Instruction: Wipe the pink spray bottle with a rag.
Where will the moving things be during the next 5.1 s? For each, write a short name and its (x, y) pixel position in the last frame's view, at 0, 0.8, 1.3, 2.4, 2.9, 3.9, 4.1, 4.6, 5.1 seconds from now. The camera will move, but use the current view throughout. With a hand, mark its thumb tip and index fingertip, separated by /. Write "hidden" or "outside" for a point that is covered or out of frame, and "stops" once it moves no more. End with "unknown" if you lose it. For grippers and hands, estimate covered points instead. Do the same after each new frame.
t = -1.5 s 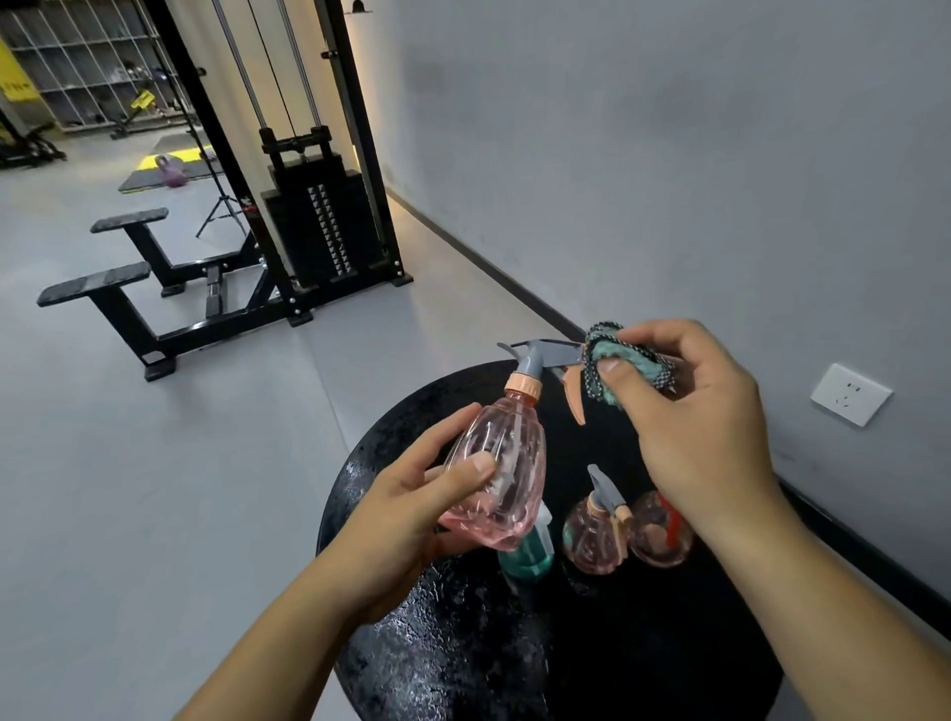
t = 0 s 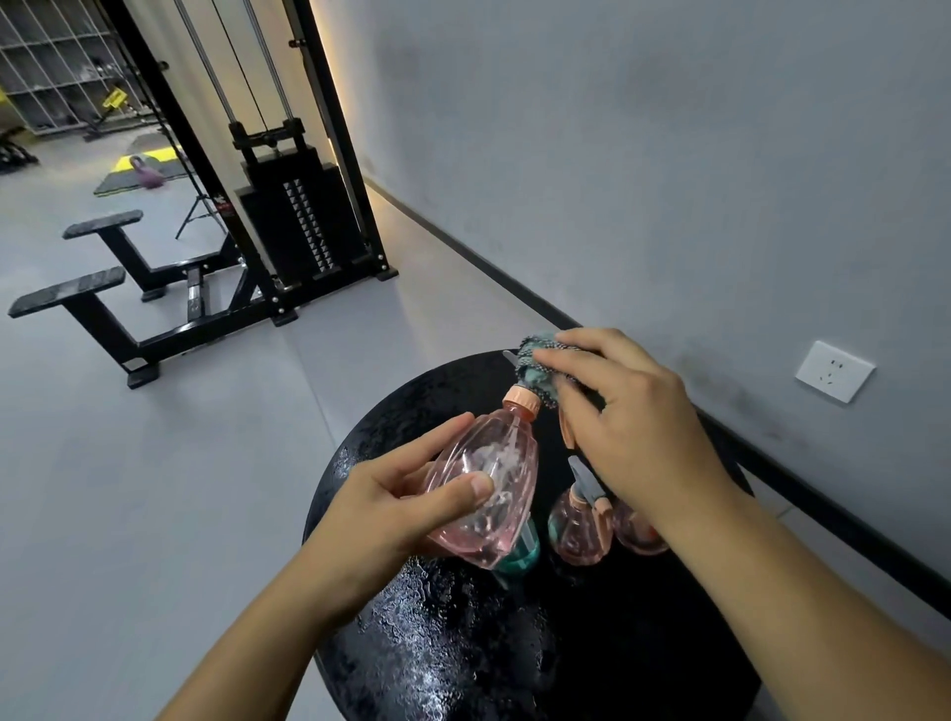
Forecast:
pink spray bottle with grey and peach trigger: (492, 474) (474, 475) (466, 460) (462, 453) (460, 455) (425, 454) (424, 456) (414, 457) (422, 460)
green and speckled grey rag: (541, 367) (571, 363) (540, 388) (541, 398) (540, 405) (551, 359) (543, 366) (521, 386) (520, 385)
left hand: (481, 497)/(476, 417) (473, 496)/(456, 421) (456, 480)/(441, 410) (455, 471)/(438, 401) (458, 474)/(440, 407) (445, 512)/(418, 409) (441, 515)/(423, 412) stops
right hand: (567, 379)/(543, 348) (595, 378)/(576, 343) (562, 416)/(539, 385) (560, 416)/(539, 389) (558, 414)/(536, 391) (566, 364)/(549, 338) (555, 374)/(533, 346) (546, 395)/(517, 368) (540, 393)/(513, 364)

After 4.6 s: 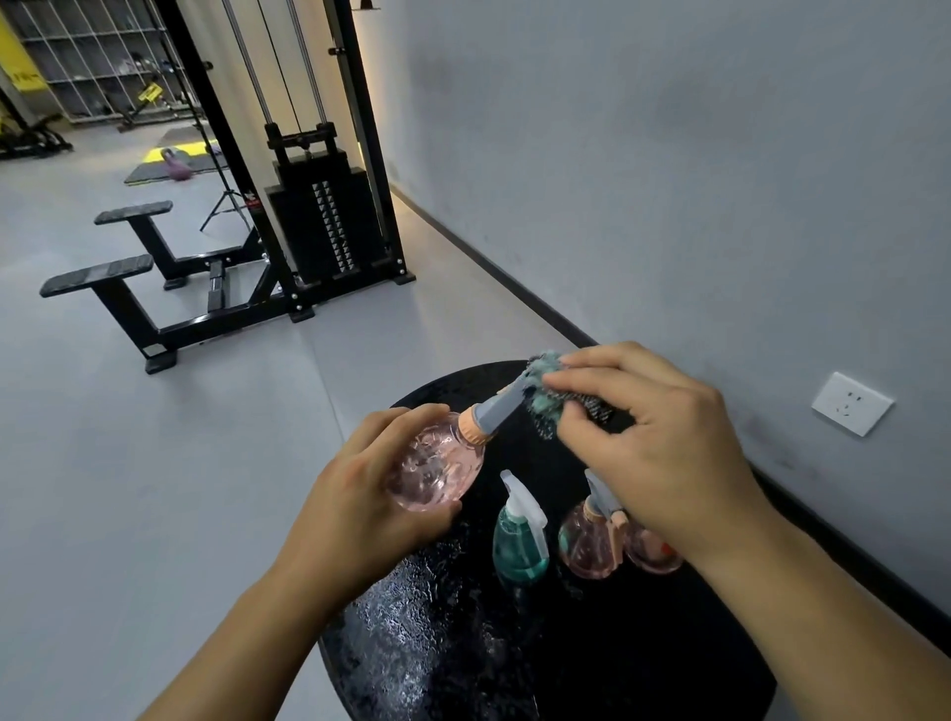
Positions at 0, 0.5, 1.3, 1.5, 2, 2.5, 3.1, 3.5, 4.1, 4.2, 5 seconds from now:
pink spray bottle with grey and peach trigger: (443, 456) (450, 460) (446, 464) (448, 458) (443, 465) (450, 469) (447, 449) (437, 446) (439, 442) (436, 434) (439, 419)
green and speckled grey rag: (556, 394) (554, 393) (528, 410) (559, 389) (527, 412) (541, 418) (618, 385) (603, 392) stops
left hand: (452, 515)/(451, 417) (457, 517)/(457, 413) (454, 520)/(457, 415) (456, 515)/(455, 410) (451, 520)/(455, 415) (451, 526)/(458, 415) (465, 506)/(452, 402) (460, 493)/(435, 387) (460, 474)/(441, 413) (452, 460)/(440, 404) (427, 423)/(450, 409)
right hand: (579, 404)/(553, 376) (573, 402)/(549, 372) (554, 419)/(530, 393) (579, 397)/(558, 370) (552, 424)/(524, 398) (557, 428)/(531, 401) (638, 388)/(616, 362) (620, 398)/(596, 376) stops

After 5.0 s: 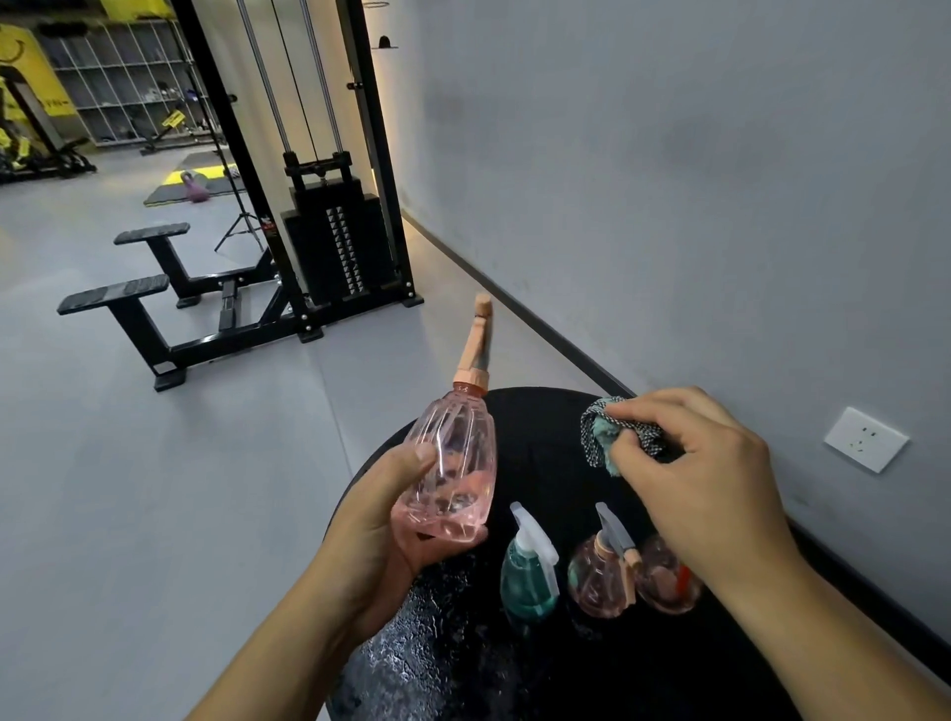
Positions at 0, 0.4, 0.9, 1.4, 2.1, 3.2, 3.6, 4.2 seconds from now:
pink spray bottle with grey and peach trigger: (453, 453) (469, 463) (480, 485) (500, 518) (511, 540) (511, 543) (512, 544) (514, 559)
green and speckled grey rag: (612, 434) (609, 430) (604, 396) (582, 430) (591, 429) (603, 435) (584, 441) (575, 461)
left hand: (443, 459)/(464, 443) (447, 469)/(482, 450) (452, 480)/(492, 460) (464, 509)/(508, 473) (475, 528)/(510, 492) (481, 540)/(517, 494) (492, 532)/(516, 488) (511, 570)/(520, 500)
right hand: (629, 439)/(606, 418) (627, 435)/(606, 415) (623, 399)/(613, 365) (595, 441)/(573, 415) (599, 434)/(587, 402) (610, 437)/(592, 406) (588, 445)/(569, 408) (579, 455)/(554, 432)

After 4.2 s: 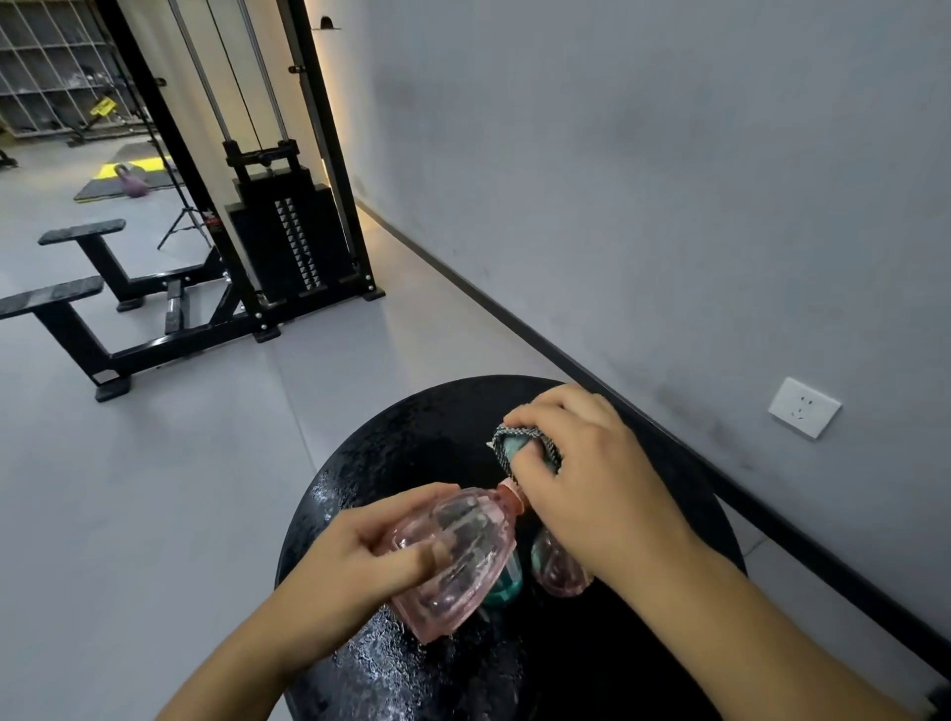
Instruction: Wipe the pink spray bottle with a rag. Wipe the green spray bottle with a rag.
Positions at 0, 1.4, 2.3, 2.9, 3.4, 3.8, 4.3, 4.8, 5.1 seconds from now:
pink spray bottle with grey and peach trigger: (462, 550) (453, 512) (399, 495) (357, 557) (375, 584) (381, 578) (385, 593) stops
green and speckled grey rag: (522, 447) (576, 421) (577, 422) (573, 456) (574, 463) (582, 464) (599, 472) (634, 481) (637, 480)
left hand: (457, 562)/(469, 490) (465, 572)/(454, 471) (424, 547)/(404, 471) (401, 575)/(354, 519) (406, 605)/(376, 551) (409, 610)/(373, 554) (324, 564)/(310, 507) (470, 544)/(468, 513) (482, 543)/(488, 514)
right hand: (525, 441)/(500, 419) (579, 413)/(563, 396) (587, 415)/(571, 391) (581, 453)/(564, 430) (578, 460)/(562, 437) (589, 460)/(572, 436) (607, 467)/(590, 443) (637, 476)/(622, 451) (641, 473)/(626, 450)

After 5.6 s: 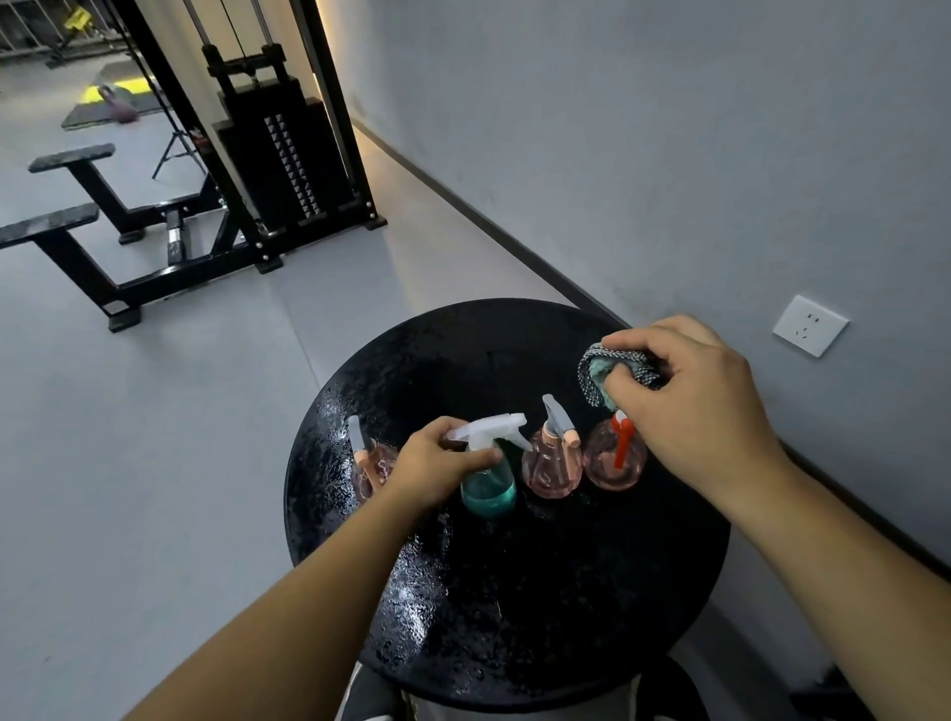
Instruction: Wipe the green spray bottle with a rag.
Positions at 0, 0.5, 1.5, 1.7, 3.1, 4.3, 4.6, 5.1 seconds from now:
green and speckled grey rag: (612, 375) (606, 373) (568, 367) (533, 361) (524, 363) (479, 363) (473, 365) (484, 363)
green spray bottle with white trigger: (487, 476) (483, 475) (440, 367) (451, 378) (450, 369) (446, 368) stops
left hand: (498, 461)/(481, 442) (491, 459)/(487, 436) (374, 326)/(396, 315) (385, 336)/(406, 321) (379, 328)/(405, 312) (399, 322)/(418, 325) (398, 325)/(419, 332) (375, 319)/(398, 332)
right hand: (618, 368)/(602, 347) (613, 364)/(595, 343) (573, 362)/(559, 336) (541, 355)/(528, 328) (521, 357)/(504, 338) (476, 358)/(460, 335) (469, 361)/(454, 334) (481, 361)/(465, 337)

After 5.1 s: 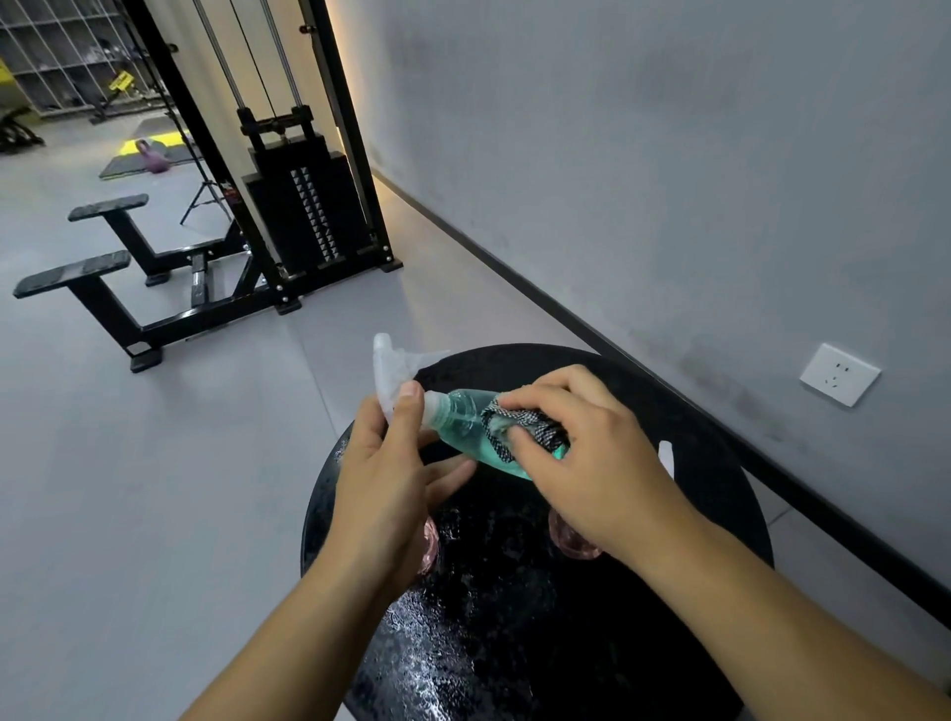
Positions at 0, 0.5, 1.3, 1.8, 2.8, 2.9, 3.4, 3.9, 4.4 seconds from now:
green and speckled grey rag: (522, 430) (535, 426) (529, 417) (543, 415) (542, 414) (534, 416) (561, 415) (564, 414) (547, 416)
left hand: (412, 385)/(434, 397) (408, 381)/(433, 393) (419, 383)/(446, 371) (424, 386)/(452, 376) (400, 374)/(429, 372) (400, 376)/(429, 373) (390, 374)/(421, 382) (383, 370)/(417, 374) (402, 375)/(410, 385)
right hand: (518, 427)/(502, 403) (533, 420)/(516, 398) (530, 408)/(509, 383) (543, 407)/(526, 382) (540, 410)/(530, 386) (536, 414)/(523, 391) (554, 412)/(545, 393) (555, 404)/(557, 384) (541, 405)/(545, 383)

